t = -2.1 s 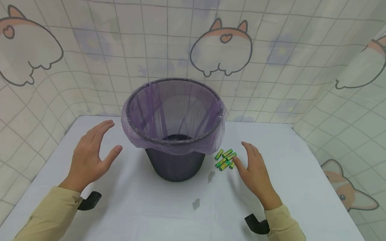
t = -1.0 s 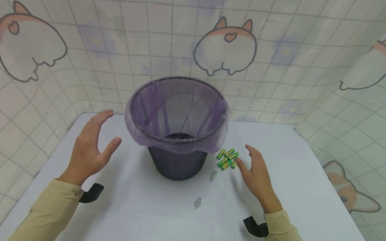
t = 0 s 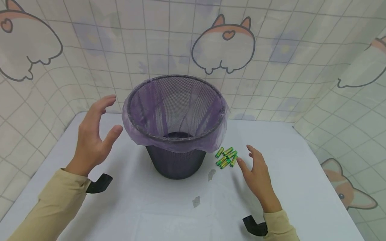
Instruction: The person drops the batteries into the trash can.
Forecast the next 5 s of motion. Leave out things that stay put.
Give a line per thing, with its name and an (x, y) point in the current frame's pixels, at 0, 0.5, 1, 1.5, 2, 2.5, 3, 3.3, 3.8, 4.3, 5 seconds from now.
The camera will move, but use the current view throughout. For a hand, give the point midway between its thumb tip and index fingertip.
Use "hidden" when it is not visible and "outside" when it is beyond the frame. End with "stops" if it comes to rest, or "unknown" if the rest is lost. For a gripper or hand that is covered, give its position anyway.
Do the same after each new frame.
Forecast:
left hand: (120, 112) (128, 110) (135, 108) (139, 108) (141, 108) (141, 109) (139, 108) (139, 110) (140, 116) stops
right hand: (240, 151) (238, 149) (236, 149) (234, 155) (234, 156) (234, 158) (234, 159) (234, 159) (232, 158) stops

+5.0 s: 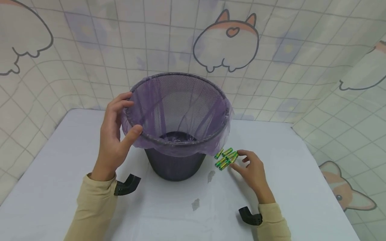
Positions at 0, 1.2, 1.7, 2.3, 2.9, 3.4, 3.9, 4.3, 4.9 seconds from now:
green and yellow battery: (233, 159) (239, 153) (242, 149) (243, 145) (245, 140) (246, 133) (241, 125) (236, 120) (225, 113)
right hand: (232, 157) (238, 152) (240, 148) (241, 145) (243, 140) (244, 134) (240, 126) (234, 121) (223, 115)

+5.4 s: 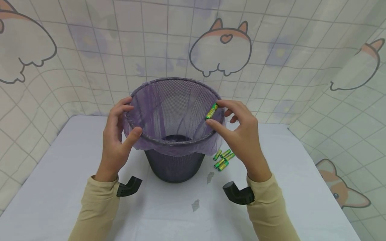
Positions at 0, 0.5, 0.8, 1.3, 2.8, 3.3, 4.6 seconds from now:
right hand: (212, 114) (214, 113) (219, 114) (228, 117) (239, 133) (239, 137) (233, 148)

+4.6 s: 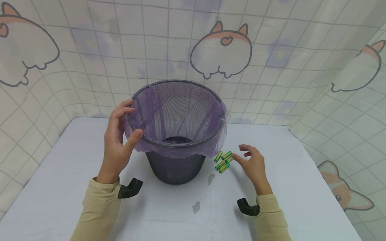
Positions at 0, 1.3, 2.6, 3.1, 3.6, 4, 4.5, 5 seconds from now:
green and yellow battery: (230, 159) (231, 158) (233, 156) (234, 153) (235, 150) (237, 147) (239, 143) (242, 140)
right hand: (234, 149) (229, 155) (230, 153) (231, 151) (234, 148) (234, 145) (237, 141) (240, 139)

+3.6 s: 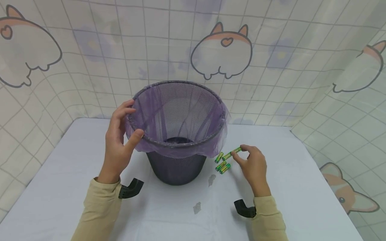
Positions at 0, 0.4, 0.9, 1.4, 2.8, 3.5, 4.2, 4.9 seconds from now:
green and yellow battery: (236, 151) (237, 148) (240, 143) (242, 140) (236, 129) (225, 123) (219, 123) hidden
right hand: (234, 149) (235, 146) (238, 142) (241, 139) (235, 129) (224, 124) (218, 124) (230, 127)

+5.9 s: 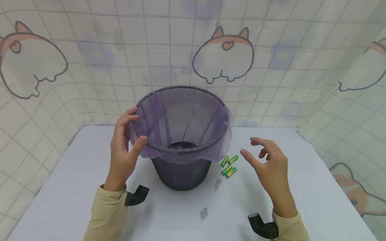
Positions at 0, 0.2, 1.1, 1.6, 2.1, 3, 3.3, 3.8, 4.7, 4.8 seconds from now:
green and yellow battery: (231, 173) (231, 173) (231, 173) (231, 173) (231, 173) (231, 173) (232, 173) (233, 171) (237, 160) (238, 159)
right hand: (244, 145) (243, 147) (241, 151) (238, 154) (236, 159) (229, 171) (229, 172) (230, 170) (233, 159) (234, 158)

